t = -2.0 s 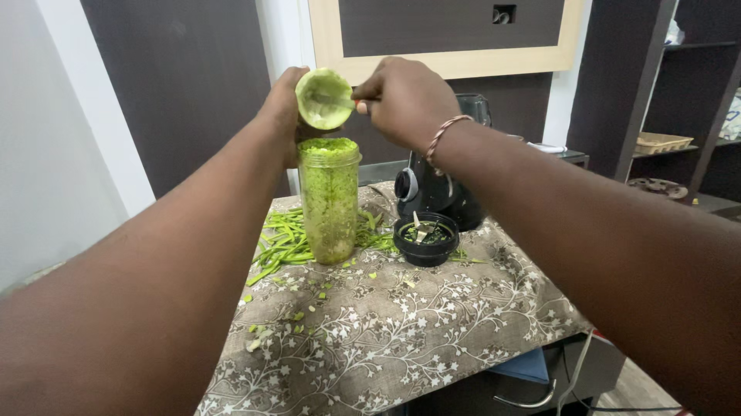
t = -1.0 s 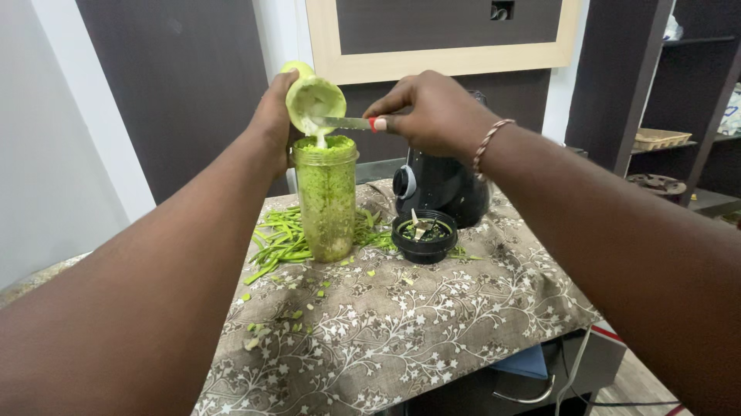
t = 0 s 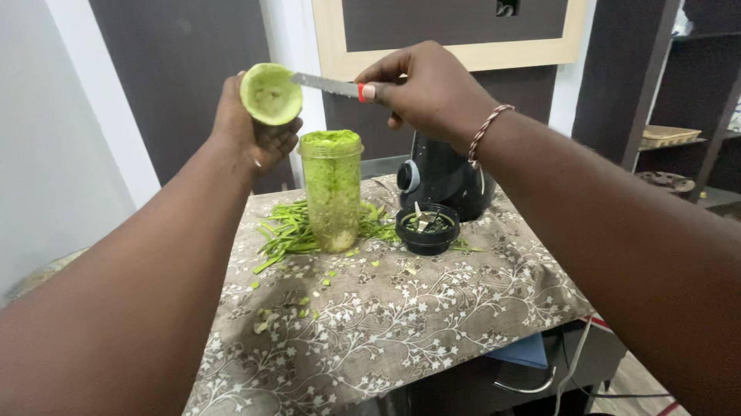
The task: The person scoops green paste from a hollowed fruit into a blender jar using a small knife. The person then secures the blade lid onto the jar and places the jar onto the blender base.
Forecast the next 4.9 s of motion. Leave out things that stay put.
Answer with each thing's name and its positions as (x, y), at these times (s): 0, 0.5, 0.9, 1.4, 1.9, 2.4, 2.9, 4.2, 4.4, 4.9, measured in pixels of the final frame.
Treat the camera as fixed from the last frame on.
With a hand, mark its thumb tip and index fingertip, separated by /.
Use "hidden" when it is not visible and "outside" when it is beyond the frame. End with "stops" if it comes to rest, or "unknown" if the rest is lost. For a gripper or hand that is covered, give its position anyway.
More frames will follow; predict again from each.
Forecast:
hollowed pale green gourd: (271, 94) (224, 169) (250, 213) (251, 220) (243, 213) (232, 211) (215, 196) (240, 211) (248, 211) (251, 212)
small red-handled knife: (350, 90) (295, 158) (266, 199) (271, 220) (267, 231) (237, 220) hidden hidden (253, 232) (265, 209)
left hand: (236, 72)/(286, 93) (188, 162)/(230, 154) (217, 189)/(260, 200) (226, 193)/(268, 205) (218, 197)/(272, 201) (208, 197)/(261, 201) (192, 205)/(266, 206) (209, 199)/(270, 210) (213, 197)/(275, 213) (218, 197)/(274, 212)
right hand: (366, 91)/(362, 85) (314, 160)/(312, 155) (303, 211)/(274, 199) (295, 225)/(281, 218) (276, 227)/(274, 238) (259, 225)/(255, 227) (240, 249)/(241, 240) (269, 249)/(276, 241) (273, 247)/(281, 241) (293, 217)/(309, 212)

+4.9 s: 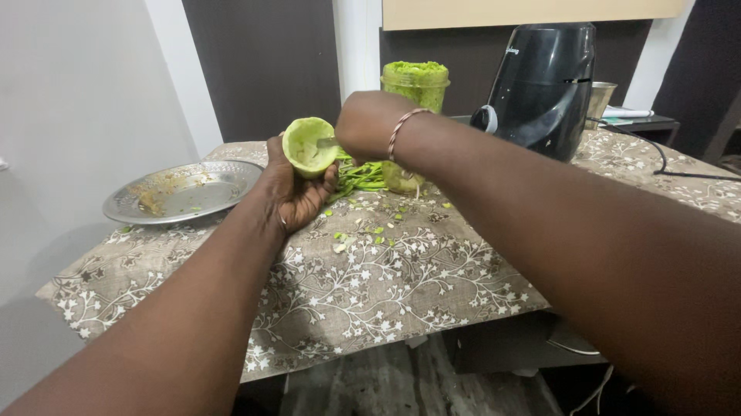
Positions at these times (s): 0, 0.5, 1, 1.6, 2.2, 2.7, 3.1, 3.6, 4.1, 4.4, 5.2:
hollowed pale green gourd: (309, 147) (308, 146) (304, 140) (309, 147) (306, 147) (311, 148) (314, 146) (315, 146) (323, 150) (324, 152) (312, 146)
small red-handled knife: (328, 142) (327, 163) (315, 165) (331, 150) (335, 145) (330, 153) (341, 136) (344, 140) (345, 152) (346, 171) (329, 153)
right hand: (354, 152)/(368, 150) (349, 155)/(340, 174) (334, 167)/(309, 179) (347, 151)/(349, 162) (351, 148)/(355, 149) (354, 153)/(374, 157) (361, 138)/(385, 145) (362, 145)/(385, 155) (356, 153)/(367, 168) (361, 165)/(358, 183) (343, 156)/(347, 149)

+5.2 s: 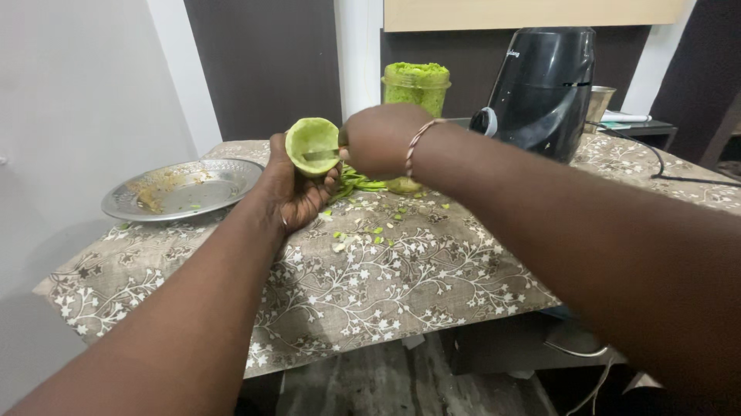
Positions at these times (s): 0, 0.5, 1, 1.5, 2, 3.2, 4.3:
right hand: (344, 157)/(348, 150) (362, 164)/(371, 161) (352, 147)/(364, 157) (353, 136)/(370, 134) (355, 138)/(368, 135) (347, 150)/(347, 166) (362, 160)/(374, 156)

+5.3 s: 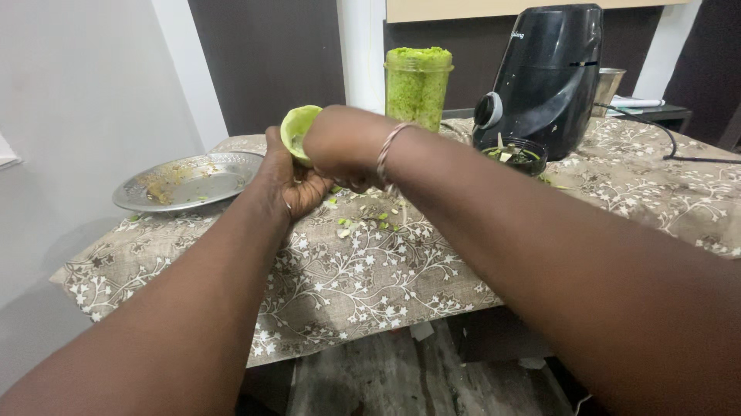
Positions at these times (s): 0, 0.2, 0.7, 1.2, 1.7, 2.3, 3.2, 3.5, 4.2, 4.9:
small red-handled knife: (299, 142) (300, 145) (304, 137) (308, 129) (312, 120) (313, 121) (316, 123) hidden hidden hidden
left hand: (275, 125)/(328, 143) (271, 124)/(327, 138) (272, 123)/(329, 144) (267, 125)/(325, 133) (311, 111)/(346, 128) (283, 115)/(334, 141) (279, 117)/(332, 144) (275, 121)/(338, 133) (282, 116)/(331, 135) (298, 123)/(330, 132)
right hand: (314, 152)/(314, 169) (320, 162)/(324, 163) (346, 163)/(352, 148) (322, 143)/(311, 145) (315, 111)/(314, 107) (313, 123)/(310, 116) (330, 124)/(316, 130) (326, 166)/(340, 174) (304, 174)/(313, 179) (342, 190)/(342, 180)

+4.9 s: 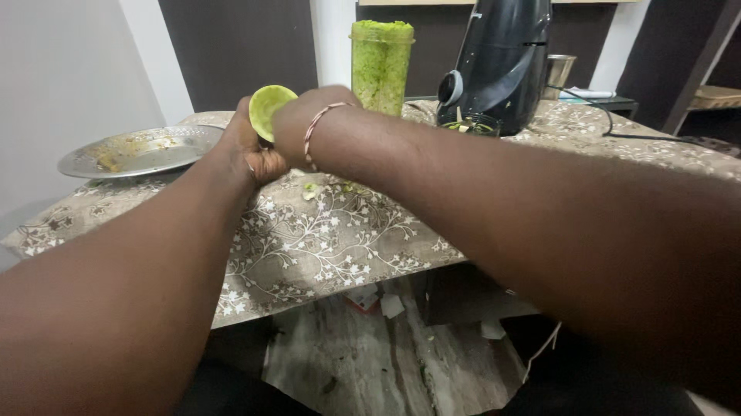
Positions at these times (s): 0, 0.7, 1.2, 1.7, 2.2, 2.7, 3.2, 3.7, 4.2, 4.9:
hollowed pale green gourd: (267, 111) (294, 98) (290, 100) (291, 103) (278, 111) (276, 97) (293, 103) (294, 104) (297, 105) (300, 105)
small red-handled knife: hidden (314, 92) (314, 105) (310, 125) (324, 149) (311, 110) (307, 96) (314, 95) (311, 105) (313, 109)
left hand: (265, 91)/(299, 101) (272, 84)/(314, 119) (271, 84)/(309, 107) (272, 89)/(308, 107) (256, 99)/(303, 109) (243, 83)/(302, 120) (273, 80)/(313, 102) (271, 80)/(316, 112) (274, 82)/(319, 110) (277, 80)/(317, 110)
right hand: (309, 155)/(309, 147) (360, 106)/(322, 93) (339, 109)/(350, 119) (332, 117)/(314, 129) (309, 127)/(303, 128) (329, 107)/(314, 111) (329, 93)/(326, 90) (344, 99)/(318, 89) (346, 119)/(337, 104) (341, 90)/(316, 85)

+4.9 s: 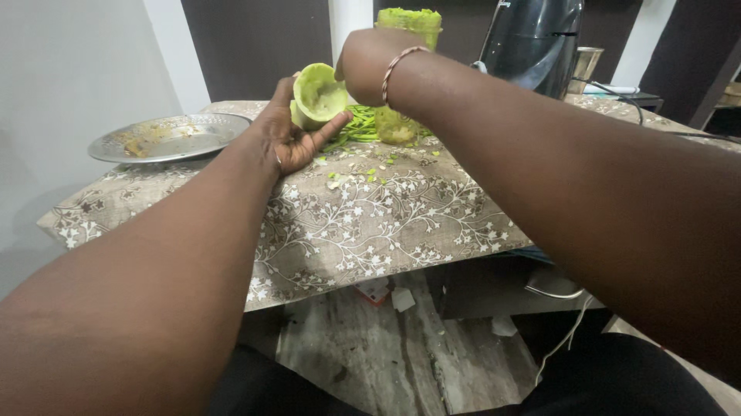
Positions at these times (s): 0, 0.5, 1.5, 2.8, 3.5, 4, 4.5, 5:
right hand: (362, 80)/(336, 76) (344, 95)/(370, 107) (359, 99)/(332, 93) (338, 88)/(365, 99) (368, 93)/(368, 90) (343, 95)/(361, 118) (359, 109)/(342, 103) (364, 91)/(340, 84)

